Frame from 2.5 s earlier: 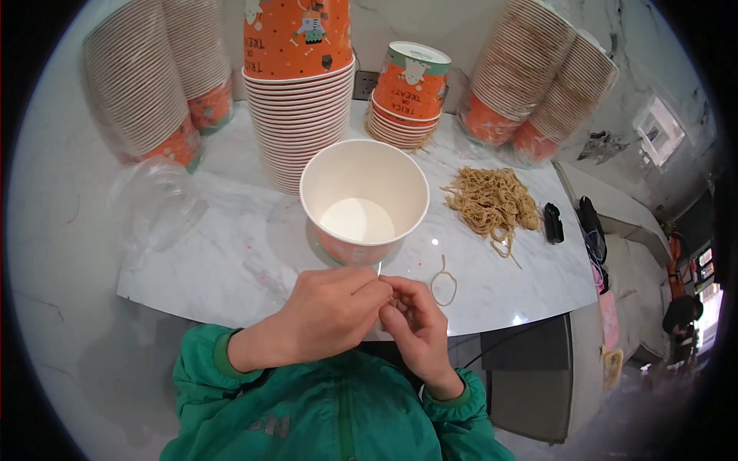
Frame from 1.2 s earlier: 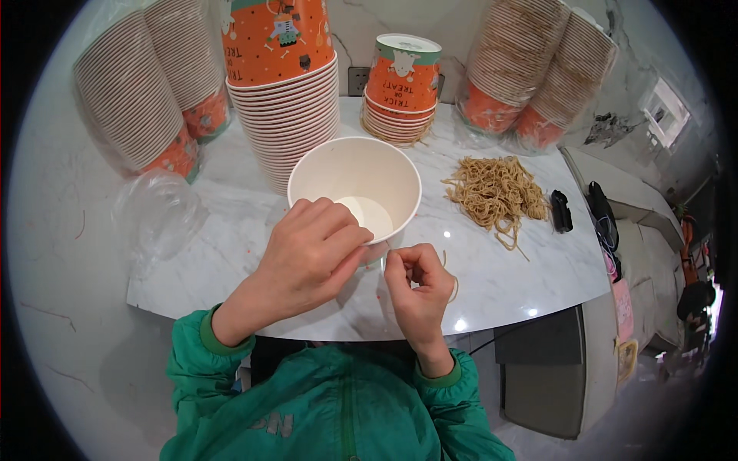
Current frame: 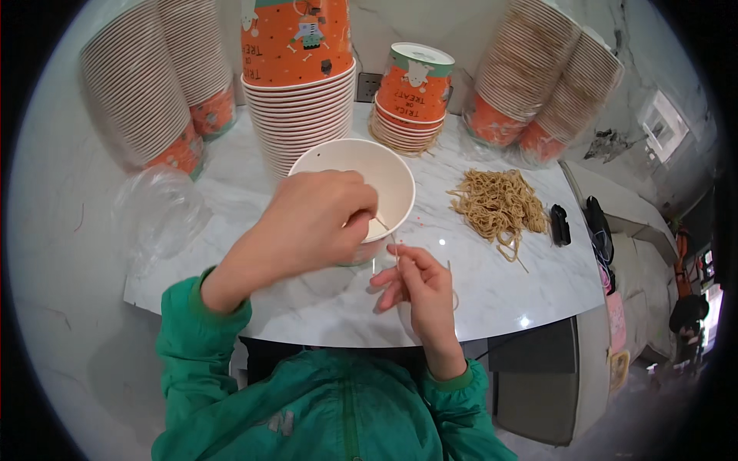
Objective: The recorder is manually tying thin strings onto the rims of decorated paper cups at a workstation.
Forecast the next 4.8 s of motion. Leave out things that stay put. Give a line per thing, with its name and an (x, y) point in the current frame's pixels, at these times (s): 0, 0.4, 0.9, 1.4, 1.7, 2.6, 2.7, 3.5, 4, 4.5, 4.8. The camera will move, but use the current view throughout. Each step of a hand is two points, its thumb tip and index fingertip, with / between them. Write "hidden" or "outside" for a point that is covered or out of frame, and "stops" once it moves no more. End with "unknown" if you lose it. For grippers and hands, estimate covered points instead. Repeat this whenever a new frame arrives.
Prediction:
orange paper cup with white interior: (371, 184) (350, 204) stops
thin tan twine string: (394, 240) (382, 265) (376, 275) (374, 288) (383, 279) (397, 271) (394, 281) (389, 271) (391, 275) (383, 272) (382, 272)
left hand: (360, 229)/(364, 225) (339, 290)/(342, 284) (346, 303)/(352, 296) (371, 270)/(373, 266) (379, 271)/(382, 272) (401, 265)/(399, 271) (398, 264)/(395, 269) (384, 276)/(385, 275) (382, 274)/(386, 277) (376, 280)/(379, 278) (373, 277)/(376, 276)
right hand: (398, 258)/(387, 249) (368, 284)/(358, 267) (368, 279)/(359, 274) (357, 305)/(352, 296) (360, 308)/(356, 301) (373, 301)/(375, 298) (376, 301)/(378, 295) (387, 293)/(385, 289) (397, 292)/(397, 281) (389, 281)/(388, 274) (385, 283)/(384, 272)

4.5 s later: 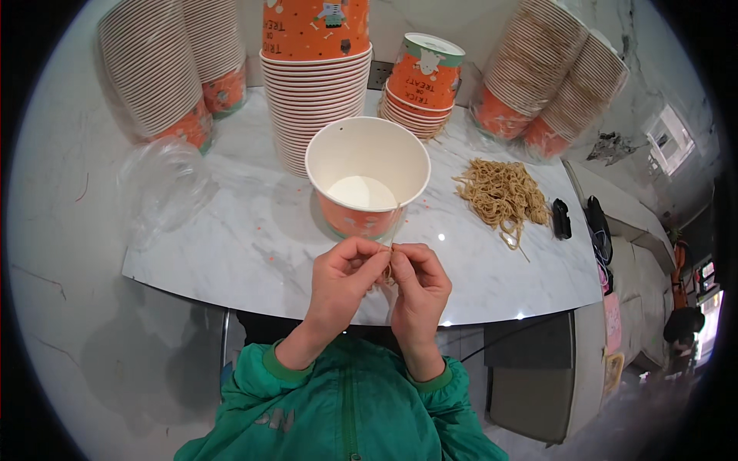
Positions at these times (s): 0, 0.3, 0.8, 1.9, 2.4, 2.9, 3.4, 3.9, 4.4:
thin tan twine string: (391, 248) (389, 248) (384, 243) (364, 236) (363, 242) (372, 241) (374, 247) (378, 260) (383, 260)
left hand: (383, 255)/(386, 254) (380, 253)/(383, 252) (377, 247)/(378, 244) (354, 245)/(351, 235) (355, 242)/(349, 231) (358, 242)/(372, 224) (360, 253)/(360, 248) (366, 259)/(369, 259) (372, 266)/(376, 264)
right hand: (396, 258)/(395, 250) (392, 260)/(392, 249) (392, 257)/(392, 253) (369, 241)/(371, 234) (372, 240)/(392, 224) (378, 239)/(388, 217) (381, 243)/(389, 223) (382, 272)/(387, 259) (380, 274)/(390, 260)

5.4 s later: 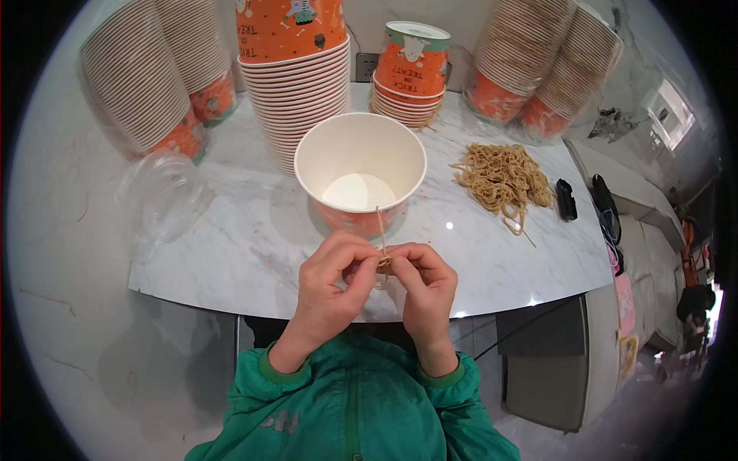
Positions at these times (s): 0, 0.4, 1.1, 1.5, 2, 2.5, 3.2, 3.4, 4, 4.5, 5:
thin tan twine string: (384, 256) (384, 255) (389, 250) (395, 255) (398, 249) (396, 248) (404, 253) (402, 256) (396, 256) stops
left hand: (372, 260)/(375, 255) (372, 257)/(376, 253) (379, 256)/(380, 253) (386, 256)/(386, 254) (393, 255)/(390, 256) (392, 255)/(389, 258) (398, 255)/(395, 249) (399, 253)/(397, 250) (398, 255)/(399, 259) (371, 249)/(368, 244) (395, 248)/(391, 241)
right hand: (396, 259)/(391, 253) (397, 262)/(389, 255) (382, 271)/(394, 253) (398, 266)/(403, 253) (395, 267)/(404, 252) (398, 267)/(401, 254) (413, 264)/(405, 257) (411, 267)/(404, 259) (397, 274)/(392, 265) (395, 271)/(383, 266) (392, 272)/(393, 266)

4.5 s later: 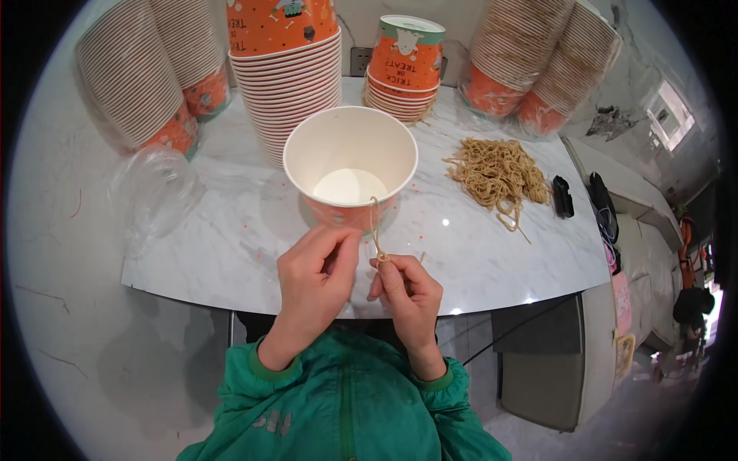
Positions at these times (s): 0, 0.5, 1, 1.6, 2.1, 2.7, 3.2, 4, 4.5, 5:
orange paper cup with white interior: (349, 168) (349, 168) (349, 168) (353, 168) (355, 169) (354, 171) (357, 173) (358, 171) (378, 170) (377, 151)
thin tan twine string: (381, 254) (385, 256) (379, 253) (373, 255) (375, 264) (369, 281) (371, 266) (363, 286) (349, 281) (428, 235)
left hand: (359, 243)/(357, 238) (383, 242)/(379, 235) (369, 230)/(377, 228) (362, 223)/(369, 226) (355, 238)/(361, 233) (365, 279)/(377, 280) (366, 278)/(375, 281) (371, 254)/(381, 257) (334, 203)/(347, 213) (407, 244)/(410, 212)
right hand: (385, 266)/(373, 261) (382, 267)/(383, 261) (379, 266)/(380, 260) (378, 273)/(376, 268) (375, 282)/(367, 277) (368, 304)/(361, 296) (375, 291)/(365, 294) (362, 324)/(349, 312) (369, 350)/(358, 343) (419, 250)/(421, 239)

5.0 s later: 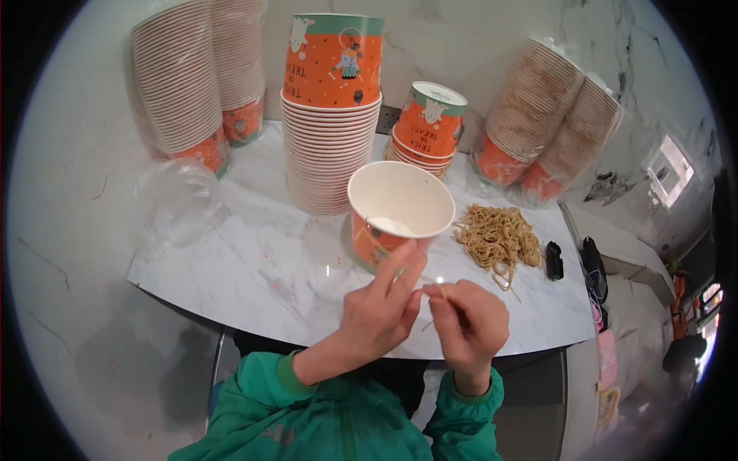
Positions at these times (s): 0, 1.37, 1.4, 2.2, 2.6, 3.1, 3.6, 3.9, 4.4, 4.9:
orange paper cup with white interior: (399, 212) (375, 233) (379, 234) (372, 232) stops
thin tan twine string: (436, 286) (420, 250) (422, 253) (437, 254) (427, 244) stops
left hand: (413, 293)/(420, 267) (327, 203)/(335, 191) (328, 221)/(336, 210) (369, 326)/(371, 323) (381, 312)/(382, 309) (368, 305)/(373, 300) (356, 301)/(365, 297) (363, 297)/(364, 288) (378, 313)/(377, 331) (374, 324)/(375, 322)
right hand: (426, 298)/(430, 289) (415, 306)/(402, 307) (418, 307)/(402, 310) (446, 284)/(433, 280) (399, 324)/(398, 293) (389, 312)/(388, 299) (394, 306)/(395, 303) (395, 305)/(401, 301) (391, 323)/(389, 313) (390, 321)/(391, 312)

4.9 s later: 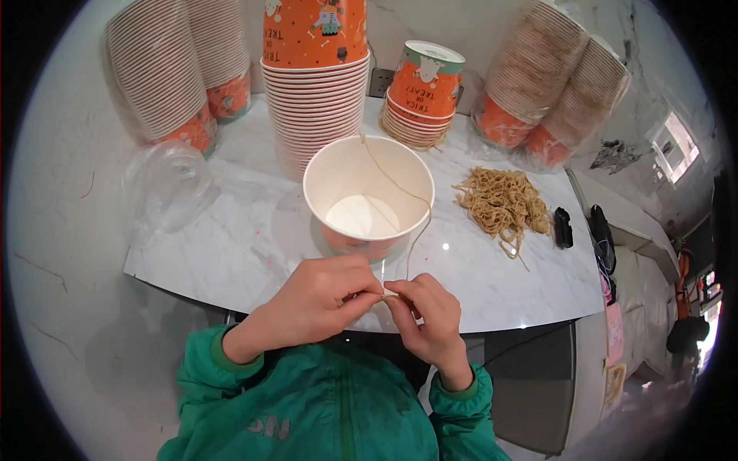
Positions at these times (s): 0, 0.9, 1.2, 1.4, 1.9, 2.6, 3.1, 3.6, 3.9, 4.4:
orange paper cup with white interior: (367, 198) (377, 199) (371, 197) (370, 196) (366, 188) (355, 198) (339, 205) (339, 205) (325, 207) (365, 205)
thin tan twine string: (429, 210) (426, 203) (425, 198) (425, 195) (417, 184) (417, 189) (387, 226) (376, 226) (376, 236) (383, 223)
left hand: (373, 299)/(374, 297) (350, 240)/(367, 222) (359, 249)/(375, 237) (360, 250)/(378, 236) (368, 223)/(385, 214) (380, 230)/(375, 231) (348, 193)/(342, 191) (345, 294)/(344, 289) (350, 277)/(353, 272) (365, 253)/(371, 252)
right hand: (390, 295)/(391, 286) (388, 265)/(391, 260) (389, 253)/(393, 251) (390, 251)/(393, 249) (388, 241)/(393, 243) (387, 243)/(395, 244) (400, 249)/(403, 220) (367, 276)/(379, 255) (371, 275)/(390, 246) (368, 272)/(374, 241)

